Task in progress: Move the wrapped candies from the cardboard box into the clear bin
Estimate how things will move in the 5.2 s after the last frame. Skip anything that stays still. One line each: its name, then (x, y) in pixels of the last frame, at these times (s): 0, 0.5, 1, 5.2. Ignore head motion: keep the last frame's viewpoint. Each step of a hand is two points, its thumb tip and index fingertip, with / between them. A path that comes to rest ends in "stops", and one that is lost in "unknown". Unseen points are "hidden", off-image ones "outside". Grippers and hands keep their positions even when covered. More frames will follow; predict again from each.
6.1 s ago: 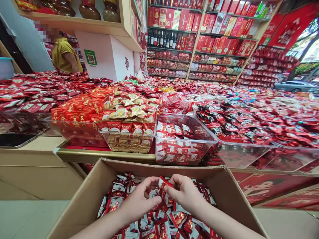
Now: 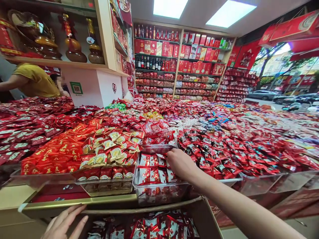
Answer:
right hand: (172, 159)/(169, 161) (165, 151)/(163, 153) (164, 170)/(165, 178) (209, 135)/(207, 134)

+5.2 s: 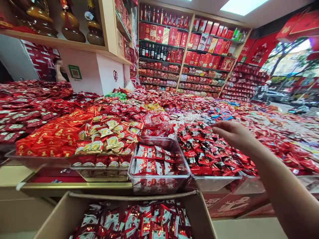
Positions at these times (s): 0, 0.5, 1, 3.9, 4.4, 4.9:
red and white wrapped candy: hidden hidden (133, 225) (149, 168) (148, 169) (141, 169)
right hand: (212, 130)/(210, 128) outside/(143, 236) (137, 213)/(140, 219) (149, 164)/(149, 166) (147, 165)/(148, 166) (145, 174)/(145, 173)

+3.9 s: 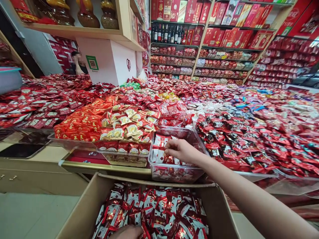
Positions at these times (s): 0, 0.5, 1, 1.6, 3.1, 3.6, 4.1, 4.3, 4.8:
red and white wrapped candy: (168, 155) (167, 156) (161, 156) (160, 159) hidden hidden hidden hidden hidden
red and white wrapped candy: hidden hidden hidden hidden hidden (163, 203) (166, 210) (172, 209) (193, 145)
right hand: (168, 152)/(168, 153) (166, 153)/(167, 154) (165, 161)/(165, 161) (165, 165)/(162, 166) (175, 233)/(170, 233) (174, 208)/(173, 210) (174, 219)/(171, 207) (180, 214)/(177, 203) (201, 148)/(195, 139)

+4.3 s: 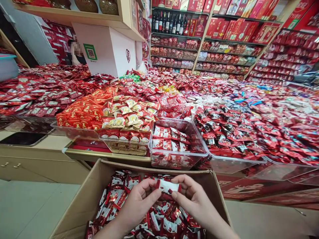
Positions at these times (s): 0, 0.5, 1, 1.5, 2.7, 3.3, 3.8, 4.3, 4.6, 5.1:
red and white wrapped candy: (168, 187) (189, 132) (188, 137) (181, 146) hidden hidden hidden hidden hidden hidden
red and white wrapped candy: hidden hidden hidden hidden hidden (163, 128) (161, 139) (183, 142) (185, 137) (191, 140)
left hand: (160, 191)/(161, 186) (170, 148)/(174, 147) (168, 157)/(173, 158) (170, 161)/(171, 160) (157, 150)/(158, 151) (153, 128)/(150, 129) (153, 143)/(151, 145) (178, 135)/(176, 136) (180, 129)/(178, 129) (183, 146)/(182, 148)
right hand: (175, 190)/(173, 182) (197, 134)/(191, 127) (197, 140)/(193, 133) (189, 147)/(182, 144) (174, 153)/(172, 153) (160, 152)/(160, 152) (167, 147)/(166, 147) (189, 143)/(188, 145) (194, 138)/(190, 139) (196, 138)/(192, 139)

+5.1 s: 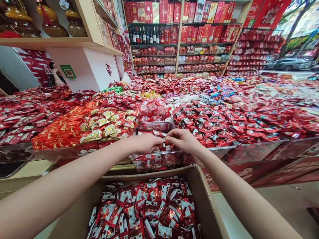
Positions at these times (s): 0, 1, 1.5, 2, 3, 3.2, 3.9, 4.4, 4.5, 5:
left hand: (158, 148)/(158, 150) (155, 155)/(160, 157) (156, 155)/(162, 157) (157, 153)/(160, 155) (157, 151)/(160, 151) (150, 150)/(156, 147) outside outside outside outside/(142, 230)
right hand: (167, 139)/(166, 140) (167, 140)/(166, 141) (166, 139)/(166, 141) (167, 139)/(166, 140) (166, 139)/(166, 141) (166, 140)/(166, 142) (166, 210)/(168, 203) (178, 226)/(171, 210) (178, 231)/(170, 210) (160, 216)/(156, 204)

